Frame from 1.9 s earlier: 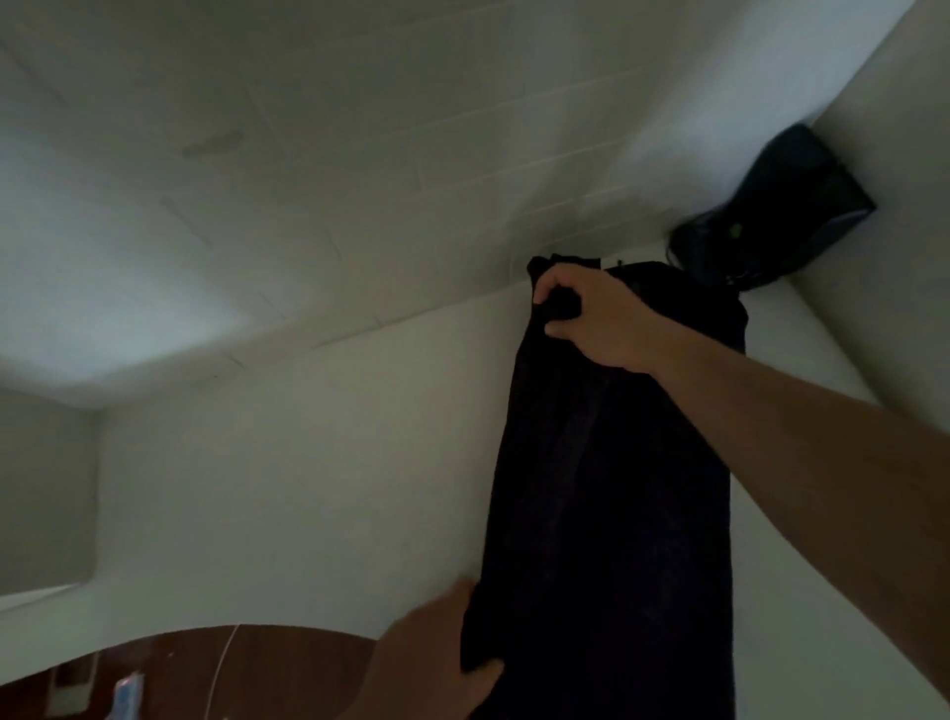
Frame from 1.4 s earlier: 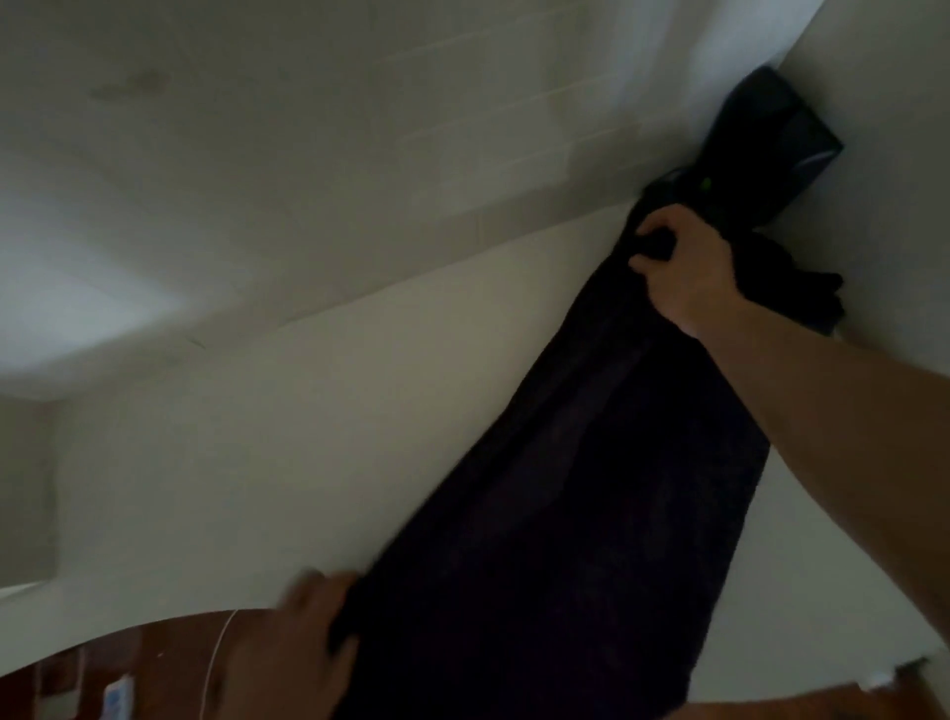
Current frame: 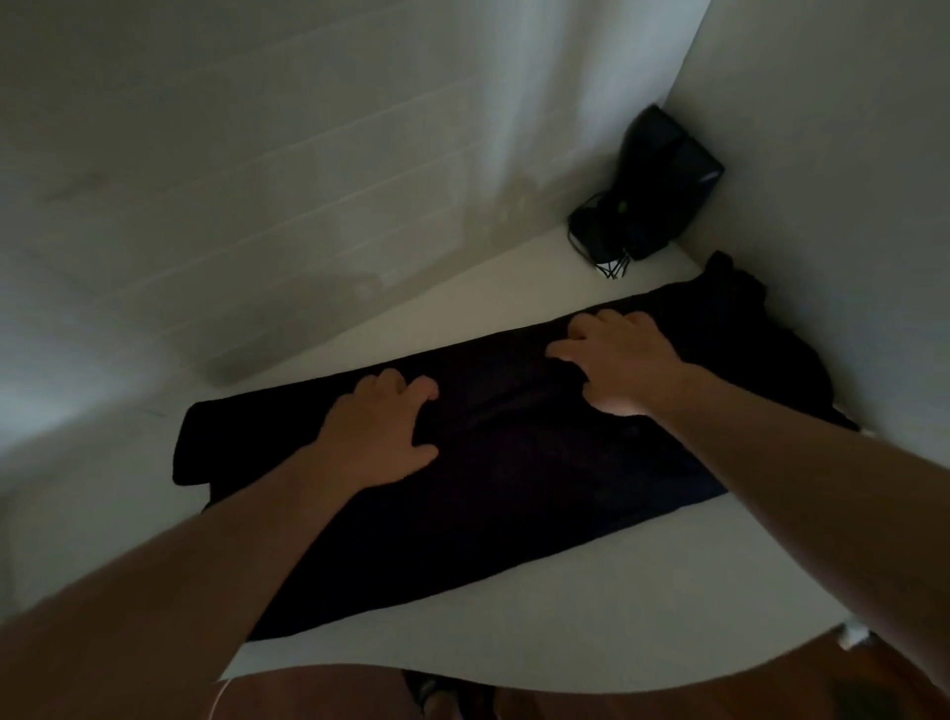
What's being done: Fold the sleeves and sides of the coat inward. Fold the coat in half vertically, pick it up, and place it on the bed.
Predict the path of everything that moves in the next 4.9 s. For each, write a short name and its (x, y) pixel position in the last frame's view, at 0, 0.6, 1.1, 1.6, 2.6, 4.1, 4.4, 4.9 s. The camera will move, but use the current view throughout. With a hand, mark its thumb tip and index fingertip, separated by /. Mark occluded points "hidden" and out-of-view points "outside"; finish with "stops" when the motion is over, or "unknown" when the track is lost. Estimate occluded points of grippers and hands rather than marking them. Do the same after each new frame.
dark navy coat: (505, 453) (520, 451) (514, 449) (508, 455) (517, 461) (648, 461) (643, 452) (624, 453)
left hand: (433, 451)/(434, 401) (443, 442)/(431, 447) (380, 464)/(358, 419) (398, 500)/(382, 440) (267, 509)/(261, 523) (751, 359)/(693, 289) (666, 433)/(676, 375) (682, 394)/(694, 347)
right hand: (584, 386)/(550, 347) (592, 399)/(599, 404) (636, 398)/(648, 346) (591, 428)/(602, 372) (345, 538)/(365, 460) (748, 452)/(759, 450) (784, 437)/(799, 457) (687, 426)/(733, 391)

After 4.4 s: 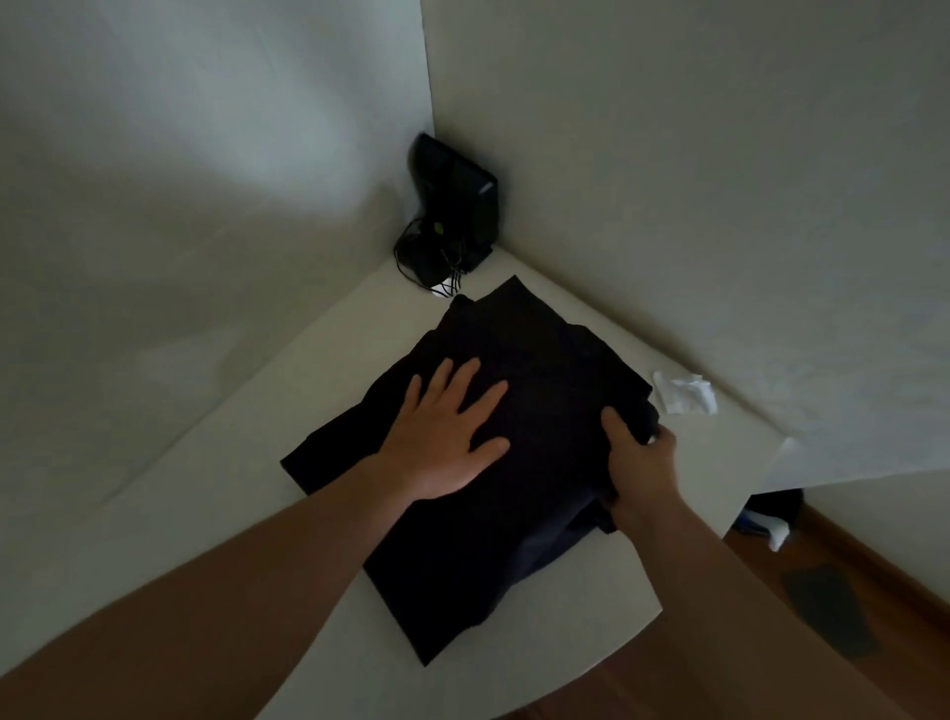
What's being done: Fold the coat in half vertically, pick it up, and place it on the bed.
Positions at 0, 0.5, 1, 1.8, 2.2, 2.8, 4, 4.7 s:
dark navy coat: (497, 460) (486, 465) (477, 445) (458, 460) (451, 532) outside hidden hidden
left hand: (505, 439)/(505, 380) (520, 394)/(523, 345) (479, 486)/(477, 423) (376, 494)/(296, 455) (340, 569)/(347, 575) outside unknown
right hand: (608, 408)/(636, 416) (529, 423)/(566, 375) (486, 468)/(503, 404) (537, 398)/(580, 352) (533, 477)/(544, 479) (223, 602)/(227, 575) unknown

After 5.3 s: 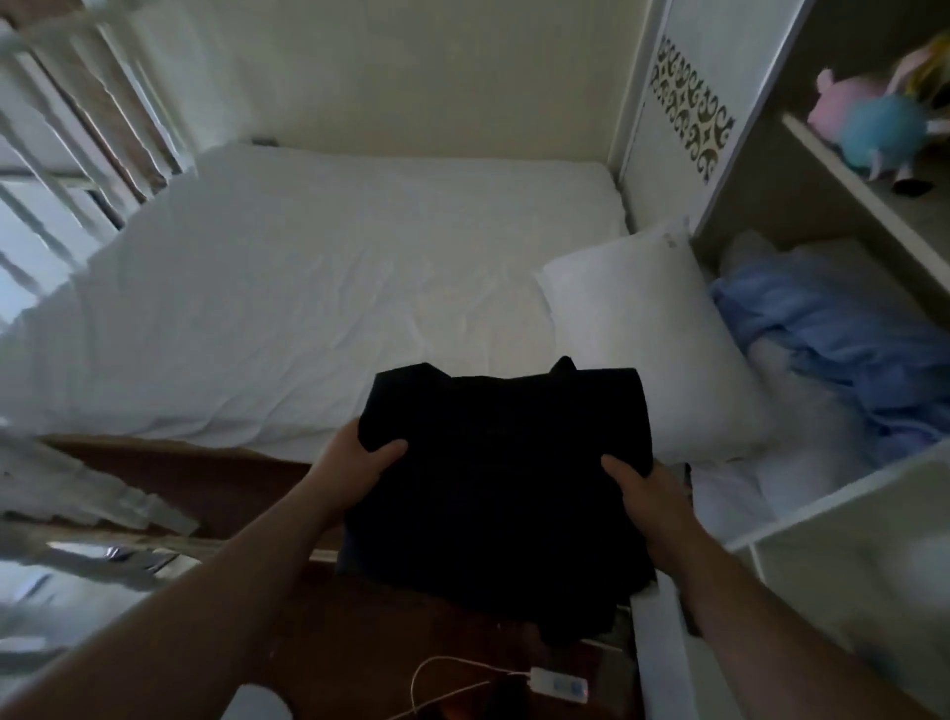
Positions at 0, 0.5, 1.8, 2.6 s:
dark navy coat: (502, 490) (450, 349) (444, 347) (440, 344)
left hand: (410, 440)/(396, 427) (376, 324)/(367, 315) (429, 339)/(431, 322) (408, 329)/(409, 308)
right hand: (602, 455)/(602, 446) (528, 322)/(531, 321) (461, 341)/(466, 313) (473, 326)/(486, 311)

